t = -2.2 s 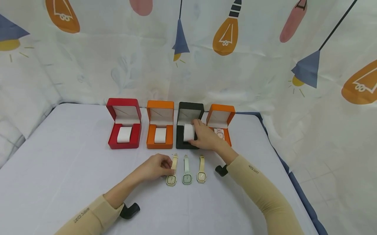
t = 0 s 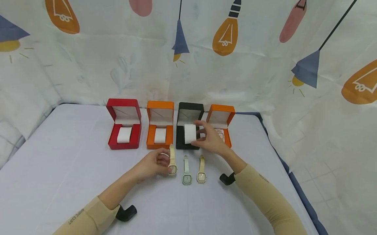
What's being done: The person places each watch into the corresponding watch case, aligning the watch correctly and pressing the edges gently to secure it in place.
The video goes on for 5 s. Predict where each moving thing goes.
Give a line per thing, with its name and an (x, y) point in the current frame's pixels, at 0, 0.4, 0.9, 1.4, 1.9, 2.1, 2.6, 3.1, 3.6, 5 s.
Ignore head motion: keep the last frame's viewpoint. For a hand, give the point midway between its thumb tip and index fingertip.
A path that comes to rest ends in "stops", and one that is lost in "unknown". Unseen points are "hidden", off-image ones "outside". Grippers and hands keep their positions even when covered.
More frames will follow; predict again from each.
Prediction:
white watch cushion: (190, 134) (188, 139) (186, 146) (185, 149) (185, 151) (185, 151) (185, 150) (185, 149) (184, 147) (185, 143)
cream yellow wristwatch: (172, 166) (174, 160) (174, 157) (174, 155) (175, 156) (175, 156) (176, 155) (177, 152) (177, 148) (179, 144)
left hand: (165, 164) (167, 158) (166, 155) (167, 152) (167, 153) (167, 153) (168, 151) (169, 152) (170, 149) (172, 149)
right hand: (186, 134) (184, 139) (182, 146) (180, 150) (180, 151) (180, 151) (179, 152) (180, 150) (180, 147) (181, 145)

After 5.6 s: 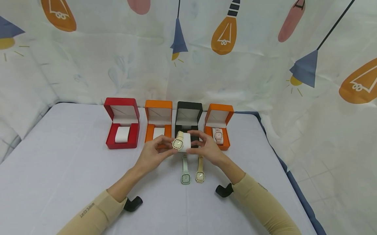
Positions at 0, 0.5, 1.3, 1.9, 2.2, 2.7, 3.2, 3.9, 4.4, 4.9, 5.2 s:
right hand: (181, 142) (181, 142) (180, 142) (179, 144) (178, 146) (177, 147) stops

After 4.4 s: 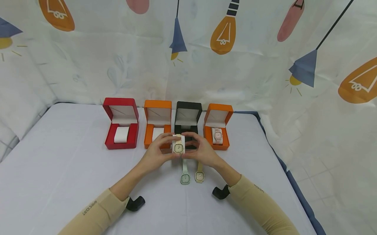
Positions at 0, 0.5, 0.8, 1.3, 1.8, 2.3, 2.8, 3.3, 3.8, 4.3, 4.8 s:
white watch cushion: (178, 144) (179, 145) (178, 145) (178, 146) (179, 146) (180, 144) (185, 135) stops
cream yellow wristwatch: (178, 147) (179, 146) (179, 145) (178, 145) (180, 145) (181, 143) (186, 134) stops
left hand: (174, 148) (173, 148) (173, 146) (173, 146) (172, 146) (172, 145) (169, 143) (169, 144) (168, 146) (168, 145) (166, 143)
right hand: (175, 146) (175, 147) (175, 147) (175, 148) (176, 147) (176, 145) (182, 136) (184, 132) (184, 131) (183, 132) (183, 134)

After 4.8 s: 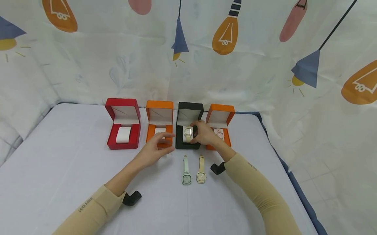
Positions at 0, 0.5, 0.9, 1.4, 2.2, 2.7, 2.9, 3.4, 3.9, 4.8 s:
left hand: (167, 144) (161, 138) (157, 134) (155, 134) (153, 136) (152, 135) (152, 135) (152, 135) (152, 134) (153, 130)
right hand: (184, 134) (185, 134) (187, 133) (190, 138) (196, 155) (199, 169) (196, 174) (195, 175) (193, 172) (191, 171)

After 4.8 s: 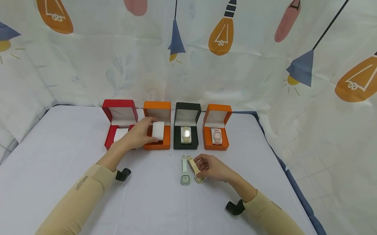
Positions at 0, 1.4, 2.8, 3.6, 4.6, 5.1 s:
white watch cushion: (158, 131) (160, 131) (176, 147) stops
cream yellow wristwatch: (197, 173) (199, 160) (192, 151) (189, 152) (188, 149) (188, 149)
left hand: (151, 131) (152, 130) (169, 147) (172, 149) (171, 147) (172, 145)
right hand: (189, 171) (193, 156) (186, 146) (183, 146) (182, 149) (181, 149)

